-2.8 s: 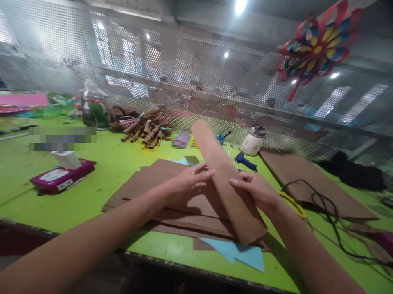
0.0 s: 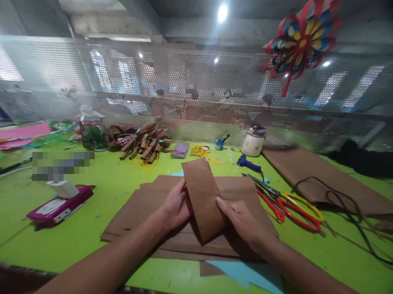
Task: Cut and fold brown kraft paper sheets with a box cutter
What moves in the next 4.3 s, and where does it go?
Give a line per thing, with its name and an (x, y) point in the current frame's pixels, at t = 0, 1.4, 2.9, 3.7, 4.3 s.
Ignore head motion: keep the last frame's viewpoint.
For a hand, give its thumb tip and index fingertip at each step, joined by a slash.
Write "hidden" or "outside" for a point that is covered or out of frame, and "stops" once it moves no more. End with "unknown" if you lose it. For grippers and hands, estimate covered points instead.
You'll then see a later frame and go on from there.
folded brown kraft paper strip: (204, 200) (197, 195) (204, 205) (205, 203) (205, 212)
left hand: (192, 176)/(209, 180) (189, 174)/(195, 175) (193, 175)/(203, 176) (200, 181)/(209, 185) (206, 186)/(211, 193)

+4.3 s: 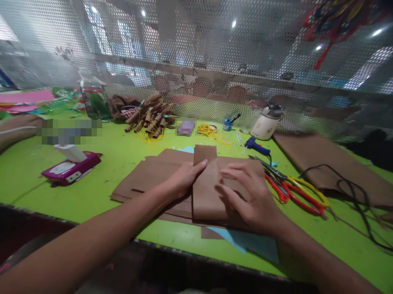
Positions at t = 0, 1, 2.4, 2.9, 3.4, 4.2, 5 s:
folded brown kraft paper strip: (208, 186) (217, 192) (221, 184) (220, 184) (216, 182) (226, 175) (218, 185)
left hand: (210, 162)/(214, 170) (221, 170)/(223, 180) (213, 167)/(226, 169) (225, 178)/(224, 168) (223, 180)/(220, 169) unknown
right hand: (225, 193)/(219, 180) (224, 180)/(230, 186) (241, 171)/(235, 174) (239, 171)/(231, 173) (237, 173)/(228, 176) (231, 170)/(233, 162) (223, 177)/(223, 169)

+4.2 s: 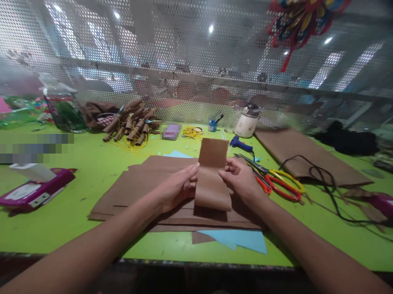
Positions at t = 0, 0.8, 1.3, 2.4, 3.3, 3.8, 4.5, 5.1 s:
folded brown kraft paper strip: (212, 176) (205, 188) (199, 201) (200, 203) (198, 206) (195, 213) (204, 205) (202, 208)
right hand: (217, 172)/(218, 163) (210, 180)/(209, 171) (203, 190)/(201, 180) (203, 186)/(203, 188) (210, 173)/(213, 167) (202, 174)/(205, 172) (205, 175)/(203, 175) (206, 176)/(204, 176)

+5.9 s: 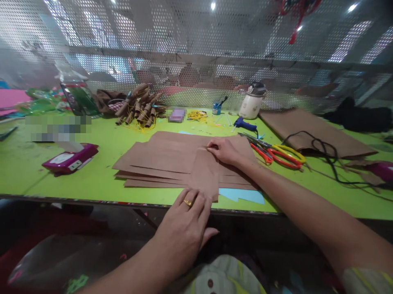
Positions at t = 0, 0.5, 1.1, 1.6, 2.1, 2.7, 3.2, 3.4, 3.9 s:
folded brown kraft paper strip: (205, 173) (204, 173) (204, 173) (204, 174) (205, 173) (201, 171) (225, 158) (225, 158) (221, 159)
stack of brown kraft paper sheets: (185, 162) (185, 162) (185, 162) (185, 162) (185, 162) (185, 162) (193, 161) stops
left hand: (215, 228)/(214, 196) (220, 233)/(214, 197) (219, 226)/(217, 198) (218, 229)/(218, 201) (211, 206)/(210, 188) (203, 148)/(196, 152) (165, 142)/(158, 137) (162, 142)/(155, 138) (164, 144)/(157, 142)
right hand: (209, 149)/(207, 150) (209, 149)/(208, 151) (209, 149)/(208, 150) (209, 149)/(208, 150) (210, 145)/(210, 146) (210, 141)/(212, 143) (233, 137)/(236, 138) stops

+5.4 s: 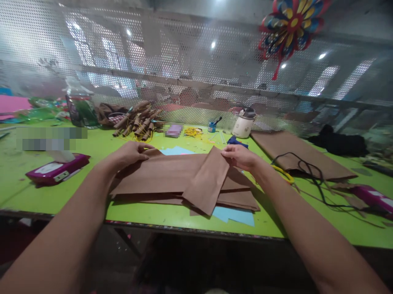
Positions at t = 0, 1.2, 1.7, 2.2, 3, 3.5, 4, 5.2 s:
folded brown kraft paper strip: (208, 181) (195, 186) (191, 169) (191, 151) (199, 148) (198, 148) (199, 151) (204, 157)
left hand: (147, 157)/(153, 149) (205, 162)/(206, 164) (193, 153)/(196, 152) (189, 147)/(192, 145) (196, 144)/(198, 142) (199, 149)/(198, 144) (201, 151)/(202, 145) (204, 159)/(205, 158)
right hand: (219, 154)/(225, 155) (209, 153)/(211, 157) (209, 157)/(200, 146) (199, 162)/(195, 167) (202, 155)/(204, 166) (202, 153)/(208, 168) (205, 150)/(208, 154) (211, 150)/(216, 154)

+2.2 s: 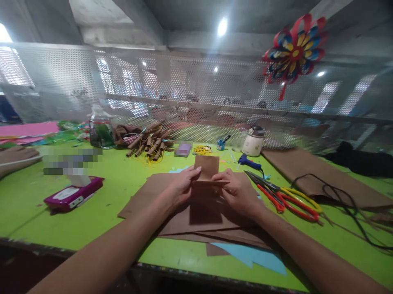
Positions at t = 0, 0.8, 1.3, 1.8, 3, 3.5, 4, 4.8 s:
folded brown kraft paper strip: (207, 174) (215, 170) (214, 171) (216, 174) (221, 180) (225, 183) (223, 179) (224, 172)
left hand: (205, 169)/(207, 166) (213, 168)/(214, 165) (217, 173)/(214, 166) (219, 175)/(219, 168) (221, 184)/(222, 181) (223, 185)/(223, 182) (219, 181)/(219, 186) (220, 180)/(219, 186)
right hand: (216, 187)/(212, 192) (218, 179)/(221, 191) (219, 176)/(225, 193) (221, 173)/(224, 177) (229, 174)/(233, 177) (229, 173)/(228, 177) (229, 172)/(229, 175) (231, 166)/(231, 171)

